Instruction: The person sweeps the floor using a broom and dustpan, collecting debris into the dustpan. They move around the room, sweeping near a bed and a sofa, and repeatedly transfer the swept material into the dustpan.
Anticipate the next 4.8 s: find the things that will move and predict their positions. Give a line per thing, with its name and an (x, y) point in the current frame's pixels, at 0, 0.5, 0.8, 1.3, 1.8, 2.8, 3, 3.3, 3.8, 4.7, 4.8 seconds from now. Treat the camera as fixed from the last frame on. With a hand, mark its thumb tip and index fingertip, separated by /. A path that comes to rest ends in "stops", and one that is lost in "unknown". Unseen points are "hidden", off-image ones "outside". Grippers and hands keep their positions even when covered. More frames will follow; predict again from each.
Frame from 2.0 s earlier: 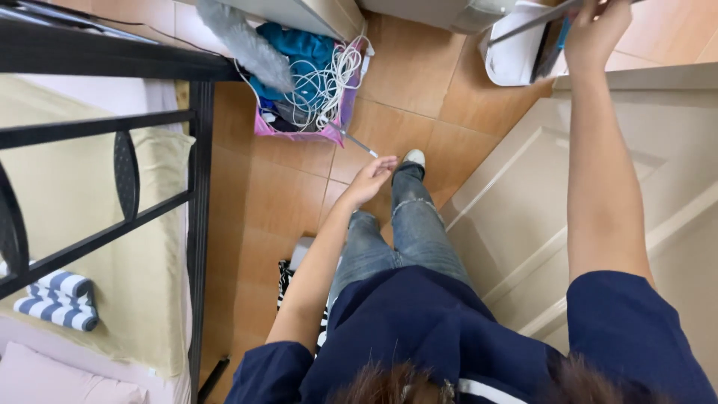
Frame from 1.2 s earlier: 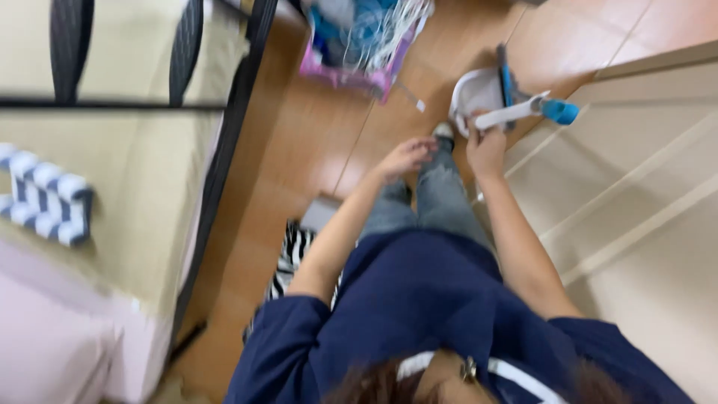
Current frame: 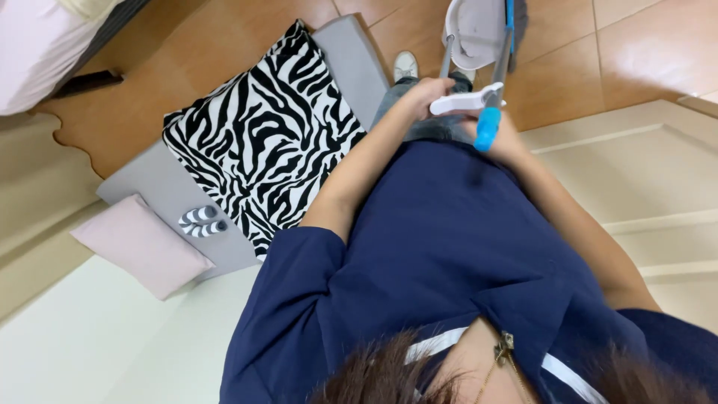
white long-handled dustpan: (471, 34) (443, 13) (408, 5) (399, 42) (404, 41) (416, 10) (411, 20) (396, 38) (402, 40) (401, 34) (405, 25)
gray and blue broom: (501, 62) (475, 45) (467, 42) (470, 65) (457, 53) (462, 18) (466, 11) (471, 7) (473, 9) (515, 7) (504, 5)
left hand: (454, 82)/(455, 92) (430, 88)/(434, 94) (421, 87)/(427, 93) (416, 67)/(422, 64) (412, 57)/(415, 69) (435, 92)/(425, 82) (439, 97)/(438, 99) (440, 98)/(439, 103) (446, 95)/(443, 100) (413, 79)/(415, 85) (414, 75)/(415, 78)
right hand: (457, 126)/(448, 111) (469, 66)/(464, 76) (465, 73)/(462, 74) (463, 42)/(461, 48) (449, 33)/(450, 41) (451, 41)/(453, 51) (456, 37)/(459, 50) (459, 33)/(463, 39) (462, 32)/(466, 31) (516, 27)/(523, 33) (510, 23)/(515, 27)

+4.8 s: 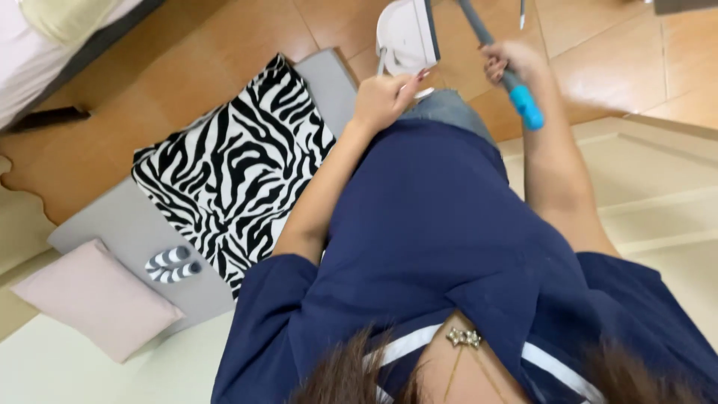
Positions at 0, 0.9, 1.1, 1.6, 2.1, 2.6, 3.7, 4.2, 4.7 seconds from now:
white long-handled dustpan: (404, 38) (366, 27) (366, 22) (372, 20) (376, 27) (373, 42) (397, 31) (434, 29) (472, 31)
gray and blue broom: (480, 30) outside outside (433, 21) (529, 15) (458, 65) (526, 94) (573, 133) (617, 169)
left hand: (415, 83)/(414, 88) (363, 63)/(368, 75) (363, 56)/(368, 74) (367, 48)/(370, 56) (357, 48)/(363, 54) (347, 34)/(351, 46) outside/(358, 26) (406, 15)/(395, 40) (436, 23)/(425, 42)
right hand: (487, 45)/(492, 49) outside outside (471, 74)/(470, 54) (550, 56)/(538, 39) (513, 100)/(498, 89) (582, 141)/(566, 128) unknown

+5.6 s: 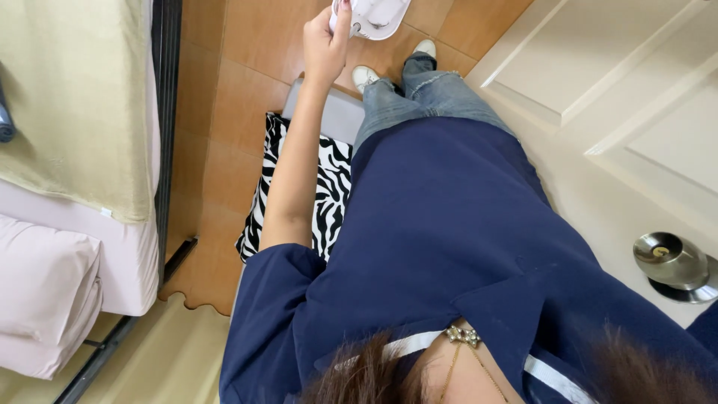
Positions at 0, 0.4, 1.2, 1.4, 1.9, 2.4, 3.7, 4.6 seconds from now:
white long-handled dustpan: (378, 16) (369, 21) (339, 32) (331, 37) (334, 55) (319, 60) (265, 71) (261, 59)
gray and blue broom: (575, 7) (539, 21) (566, 23) (521, 45) (457, 38) (491, 40) outside outside
left hand: (345, 3)/(348, 26) (333, 11)/(332, 36) (298, 47)/(295, 72) (297, 54)/(294, 72) (302, 58)/(298, 77) (286, 81)/(287, 101) (242, 104)/(272, 102) (248, 84)/(266, 70)
right hand: (650, 12)/(650, 18) (548, 46)/(551, 48) (605, 48)/(600, 48) (540, 69)/(547, 70) (522, 54)/(511, 53) (515, 73)/(512, 70) outside outside

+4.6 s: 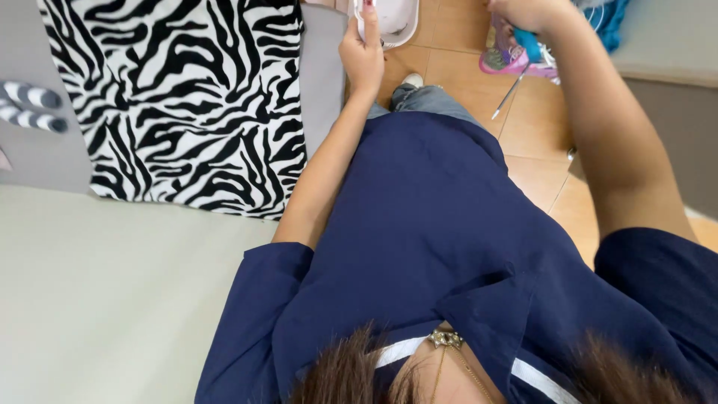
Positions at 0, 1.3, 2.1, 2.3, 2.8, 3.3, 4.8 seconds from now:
white long-handled dustpan: (393, 19) outside outside outside outside outside outside
gray and blue broom: (524, 39) outside outside outside outside outside outside
left hand: (369, 10)/(380, 22) outside outside/(172, 5) (109, 5)/(143, 9) outside outside outside
right hand: (493, 16)/(493, 19) outside outside outside outside outside outside

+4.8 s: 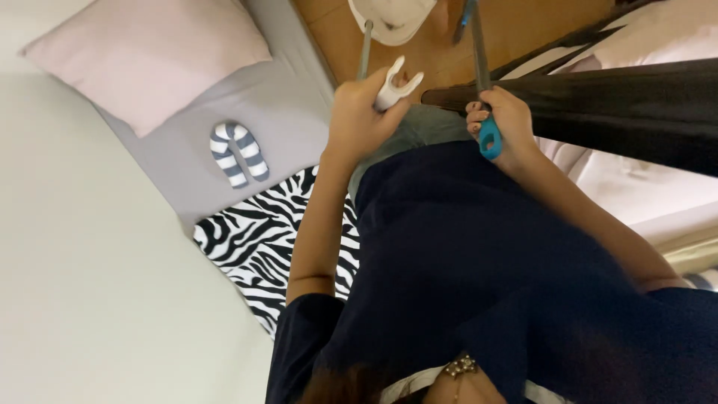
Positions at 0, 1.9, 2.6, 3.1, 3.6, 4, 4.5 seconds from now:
white long-handled dustpan: (389, 18) outside outside outside outside outside outside
gray and blue broom: (479, 54) (531, 9) outside outside outside outside outside
left hand: (407, 97)/(401, 80) outside outside outside outside outside outside
right hand: (483, 93)/(489, 96) outside outside outside outside outside outside

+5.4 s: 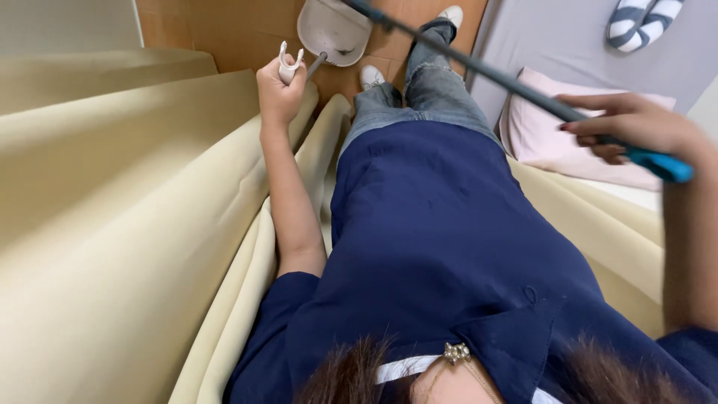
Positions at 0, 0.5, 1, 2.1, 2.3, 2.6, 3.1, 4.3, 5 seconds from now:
white long-handled dustpan: (333, 34) (344, 32) (335, 47) (335, 35) (344, 40) (350, 52) (363, 34) (355, 18) (342, 27)
gray and blue broom: (477, 67) (505, 40) (461, 70) (543, 47) (511, 47) (448, 94) (508, 41) outside outside
left hand: (301, 62)/(297, 77) (317, 70)/(314, 81) (303, 75)/(300, 86) (276, 68)/(276, 77) (285, 72)/(284, 80) (277, 65)/(275, 68) (300, 49)/(298, 54) (294, 48)/(294, 57) (306, 63)/(310, 72)
right hand: (572, 134)/(551, 109) (532, 101)/(530, 72) (557, 120)/(537, 98) (595, 109)/(579, 69) (519, 100)/(519, 66) (500, 142)/(489, 111) (514, 88)/(507, 50) outside outside

